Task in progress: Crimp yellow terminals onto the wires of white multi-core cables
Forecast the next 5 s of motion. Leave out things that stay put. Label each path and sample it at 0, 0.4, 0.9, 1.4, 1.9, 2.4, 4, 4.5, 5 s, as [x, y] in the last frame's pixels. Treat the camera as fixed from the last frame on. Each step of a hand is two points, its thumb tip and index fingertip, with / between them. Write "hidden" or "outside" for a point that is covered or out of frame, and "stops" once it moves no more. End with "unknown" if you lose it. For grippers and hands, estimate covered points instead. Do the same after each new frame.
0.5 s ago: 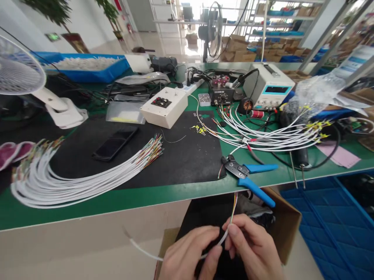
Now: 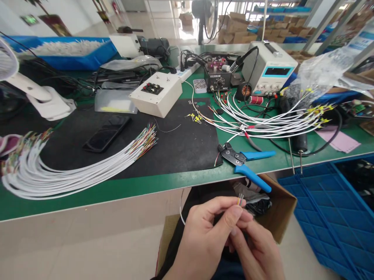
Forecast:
white multi-core cable: [183, 220] [180, 219] [176, 220] [182, 213] [215, 213] [224, 219] [213, 213] [144, 186] outside
red-handled wire cutters: [247, 134] [247, 134] [248, 133] [338, 126] [304, 222] [313, 235] [325, 194] [278, 111] [273, 122]
left hand: [242, 206]/[246, 205] [237, 200]/[241, 200] [232, 197]/[237, 196] [241, 190]/[246, 194] [282, 202]/[286, 214] [298, 215]/[299, 226] [266, 204]/[260, 211] unknown
right hand: [230, 228]/[225, 236] [244, 219]/[241, 213] [243, 137]/[251, 140] [345, 126]/[315, 134] [308, 231]/[298, 233] [313, 240]/[304, 247] [319, 197]/[323, 204] [263, 120]/[270, 114] [238, 180]/[248, 173]

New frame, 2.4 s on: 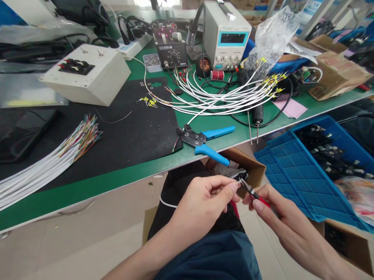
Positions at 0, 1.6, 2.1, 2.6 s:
white multi-core cable: [169, 205] [158, 202] outside hidden
red-handled wire cutters: [256, 198] [269, 159] [227, 82] [222, 95]
left hand: [241, 184]/[245, 193] [214, 180]/[215, 187] unknown
right hand: [255, 203]/[250, 209] [264, 163]/[268, 168] [215, 94]/[222, 88] [196, 162]/[206, 154]

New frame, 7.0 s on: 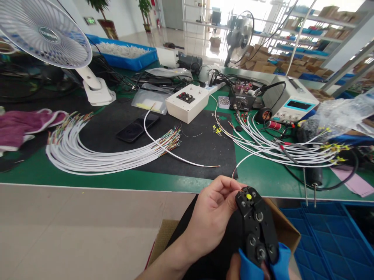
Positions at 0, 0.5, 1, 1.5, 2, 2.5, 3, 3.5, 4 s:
white multi-core cable: [165, 151] [165, 151] [164, 148] [170, 153] [178, 156] [176, 151] [176, 142] [173, 141] [172, 141]
blue-handled crimping tool: hidden [254, 210] [261, 192] [263, 171] [263, 172] [259, 173] [255, 177] [245, 181] [233, 188]
yellow terminal: [249, 196] [250, 173] [251, 159] [260, 143] [261, 144] [258, 148] [251, 150] [238, 156] [224, 161]
left hand: [244, 190]/[242, 191] [220, 180]/[217, 180] [214, 171]/[215, 167] [218, 175]/[219, 176] [229, 189]/[234, 185] [228, 173]/[232, 172] [237, 154]/[242, 150] [232, 155]/[236, 153] [218, 162]/[223, 162]

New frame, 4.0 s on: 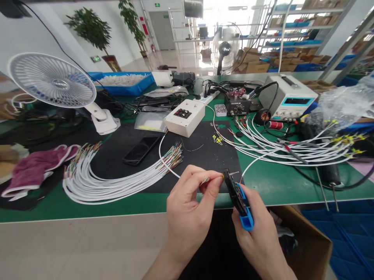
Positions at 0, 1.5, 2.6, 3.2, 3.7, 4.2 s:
white multi-core cable: [168, 168] [163, 172] [161, 173] stops
blue-handled crimping tool: [240, 201] [234, 200] [232, 201] [230, 203] [235, 203] [237, 192]
yellow terminal: [226, 175] [221, 176] [217, 179] [215, 181] [220, 179] [223, 173]
left hand: [217, 181]/[222, 180] [213, 179]/[219, 182] [208, 183]/[213, 188] [206, 189]/[213, 192] [213, 184]/[219, 189] [218, 179]/[223, 182]
right hand: [238, 211]/[235, 186] [236, 212]/[233, 188] [234, 212]/[232, 190] [232, 210]/[232, 191] [234, 211]/[233, 190] [233, 196]/[233, 190]

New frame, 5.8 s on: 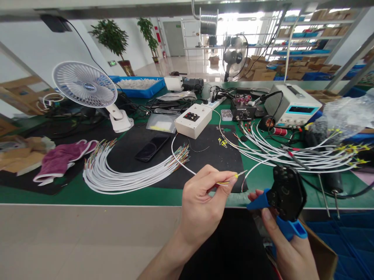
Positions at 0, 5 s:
left hand: [233, 181]/[240, 177] [241, 195]/[243, 190]

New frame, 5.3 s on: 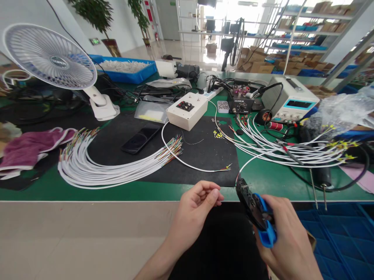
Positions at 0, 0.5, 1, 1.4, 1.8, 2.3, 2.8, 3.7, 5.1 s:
blue-handled crimping tool: [257, 212] [259, 202] [268, 182] [267, 174] [265, 176] [271, 170] [270, 173] [259, 188] [239, 196]
yellow terminal: [228, 167] [228, 167] [228, 167] [227, 168] [234, 172] [239, 178] [233, 163] [232, 142] [217, 153]
yellow terminal: [245, 188] [246, 174] [262, 155] [262, 146] [259, 149] [269, 140] [267, 145] [249, 161] [228, 170]
left hand: [219, 189]/[221, 190] [199, 186]/[200, 185] [170, 170]/[173, 170] [225, 173]/[224, 172] [225, 174]/[227, 177] [234, 188]/[233, 188] [233, 178]/[237, 178] [237, 167]/[243, 162] [222, 175]/[228, 172]
right hand: [260, 222]/[256, 200] [255, 209]/[256, 192] [250, 196]/[252, 189] [250, 186]/[262, 181] [247, 191]/[246, 193] [242, 186]/[242, 184] [247, 187]/[247, 191] [243, 196]/[243, 202] [236, 207]/[240, 180]

